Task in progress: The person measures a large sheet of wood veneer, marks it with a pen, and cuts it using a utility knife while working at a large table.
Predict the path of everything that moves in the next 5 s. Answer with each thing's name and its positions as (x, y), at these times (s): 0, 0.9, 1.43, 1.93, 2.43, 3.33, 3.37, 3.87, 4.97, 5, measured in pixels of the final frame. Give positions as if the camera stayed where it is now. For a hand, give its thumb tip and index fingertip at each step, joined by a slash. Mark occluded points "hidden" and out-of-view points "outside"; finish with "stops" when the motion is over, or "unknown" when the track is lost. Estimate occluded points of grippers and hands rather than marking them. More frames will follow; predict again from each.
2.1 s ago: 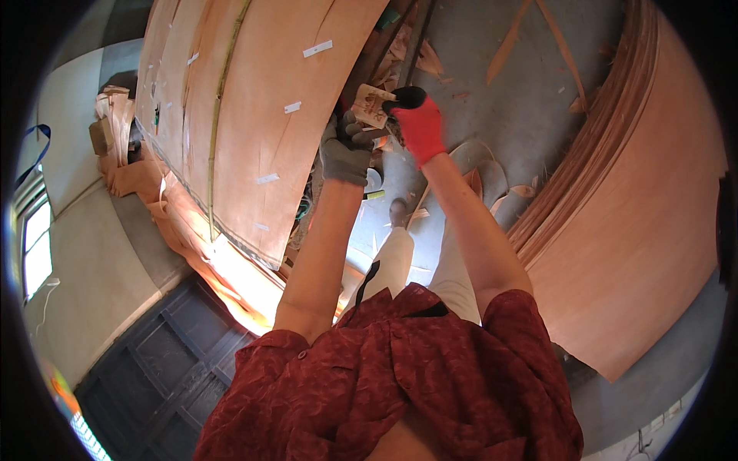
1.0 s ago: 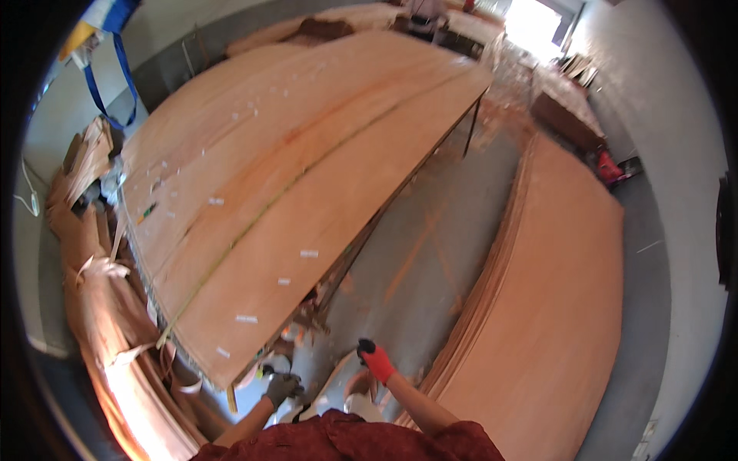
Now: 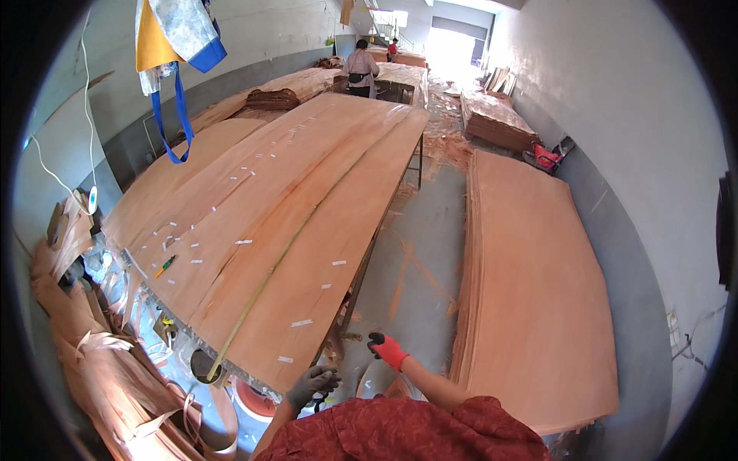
left hand: (329, 373)/(335, 372) (308, 406)/(314, 401) (214, 351)/(201, 320) (244, 397)/(175, 349) (238, 392)/(180, 360) outside outside outside outside outside
right hand: (368, 345)/(368, 337) (352, 368)/(347, 355) (355, 340)/(344, 329) (488, 232)/(423, 200) (453, 276)/(416, 239) (304, 373)/(293, 368) (296, 378)/(285, 373) (251, 435)/(247, 428) (242, 457)/(234, 449) (242, 458)/(235, 450)

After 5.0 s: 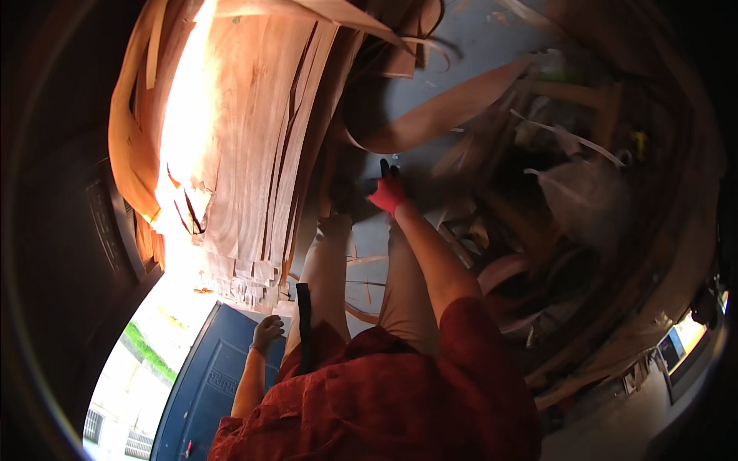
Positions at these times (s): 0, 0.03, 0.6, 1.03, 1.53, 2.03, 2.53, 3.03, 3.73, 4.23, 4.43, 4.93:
green and orange utility knife: (698, 199) (698, 199) (698, 199) (698, 199) (698, 199) (698, 199) (698, 199) (698, 199) (685, 211) (685, 211) (709, 215) (709, 165)
long wide veneer strip: (438, 114) (438, 114) (368, 153) (349, 154) (430, 18) hidden hidden hidden hidden hidden outside outside
left hand: (277, 319)/(280, 315) (277, 319)/(279, 315) (277, 314)/(278, 307) (221, 253)/(269, 225) outside unknown
right hand: (368, 197)/(374, 173) (364, 191)/(370, 167) (379, 204)/(377, 195) (408, 361)/(389, 339) (607, 362)/(656, 315) (697, 209)/(698, 198) (704, 132)/(699, 124) (700, 124)/(694, 114) (675, 192)/(673, 214) (678, 202)/(675, 223) (704, 211)/(698, 212) (700, 167)/(702, 164)

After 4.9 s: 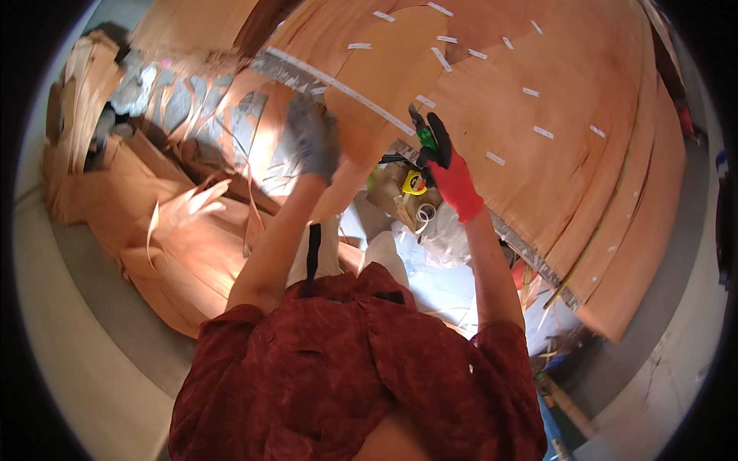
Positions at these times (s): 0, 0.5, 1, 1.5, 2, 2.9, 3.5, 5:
green and orange utility knife: (426, 138) (392, 116) (359, 103) (365, 111) (398, 130) (452, 206) (417, 223) (286, 102)
short tapered veneer offcut: (351, 165) (351, 165) (351, 165) (351, 165) (363, 158) (326, 197) hidden hidden
left hand: (329, 114)/(307, 94) (354, 109)/(322, 101) (352, 108)/(323, 99) (354, 109)/(324, 99) (353, 106)/(323, 98) (318, 168)/(291, 156) (282, 363)/(273, 369) (271, 326)/(278, 329)
right hand: (429, 158)/(429, 128) (399, 124)/(392, 110) (373, 121)/(365, 97) (382, 129)/(377, 108) (413, 153)/(407, 127) (451, 217)/(449, 188) (417, 232)/(417, 219) (290, 104)/(293, 102)

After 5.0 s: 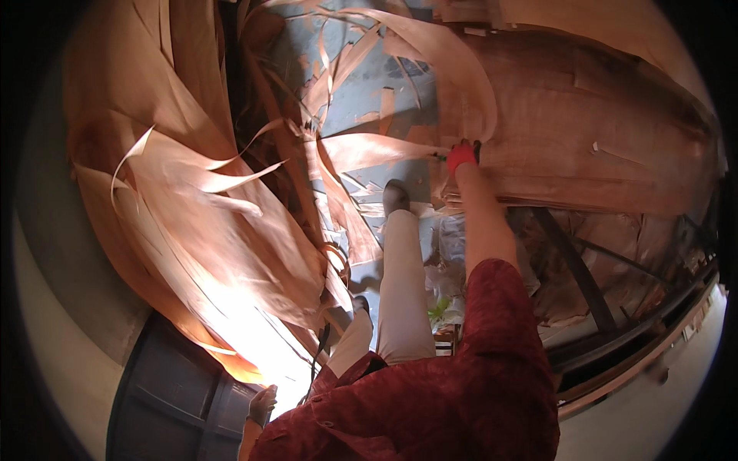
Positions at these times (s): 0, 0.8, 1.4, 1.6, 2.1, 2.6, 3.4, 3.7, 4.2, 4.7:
green and orange utility knife: (452, 156) hidden outside outside (401, 446) (362, 433) (311, 410) (303, 405) (309, 413) (307, 405)
long wide veneer strip: (455, 67) hidden (387, 456) (429, 290) outside outside outside outside (348, 452) (373, 452)
left hand: (269, 392)/(272, 391) (135, 384)/(175, 332) outside outside unknown

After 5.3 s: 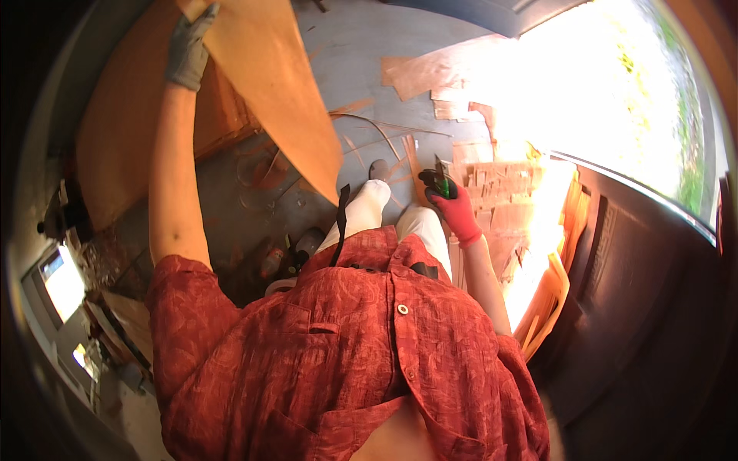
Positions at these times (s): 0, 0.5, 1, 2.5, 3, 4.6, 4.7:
green and orange utility knife: (444, 182) (445, 110) (241, 54) (133, 229) (126, 229) (80, 269) (81, 273)
long wide veneer strip: (271, 81) (226, 63) (148, 122) (185, 283) (155, 306) (101, 298) (101, 300)
left hand: (209, 22)/(213, 10) (128, 57)/(128, 45) (106, 150)/(101, 132) (290, 343)/(289, 342) (207, 383)/(210, 385) (129, 333)/(132, 333) (130, 335)/(133, 335)
right hand: (429, 196)/(428, 177) (431, 128)/(426, 119) (237, 86)/(216, 74) (136, 236)/(137, 240) (128, 236)/(129, 239) (82, 271)/(82, 272) (83, 276)/(84, 277)

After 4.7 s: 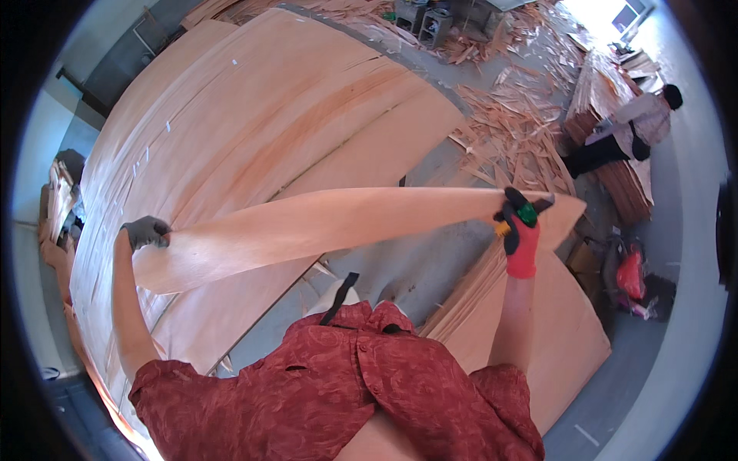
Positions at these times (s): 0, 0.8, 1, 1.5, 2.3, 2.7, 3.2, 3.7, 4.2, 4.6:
green and orange utility knife: (524, 214) (441, 138) (438, 133) (443, 127) (444, 119) (440, 96) (440, 94) (476, 99) (464, 71) (412, 42)
long wide veneer strip: (340, 219) (362, 140) (372, 131) (389, 124) (391, 117) (400, 88) (404, 89) (403, 107) (397, 93) (344, 49)
left hand: (166, 247)/(171, 239) (318, 117)/(312, 97) (362, 100)/(354, 86) unknown
right hand: (507, 212)/(510, 194) (430, 145)/(422, 135) (428, 137)/(419, 132) (442, 133)/(428, 129) (441, 123)/(426, 120) (436, 100)/(418, 97) (439, 95)/(422, 93) (469, 102)/(465, 92) (457, 76)/(451, 71) (403, 46)/(398, 40)

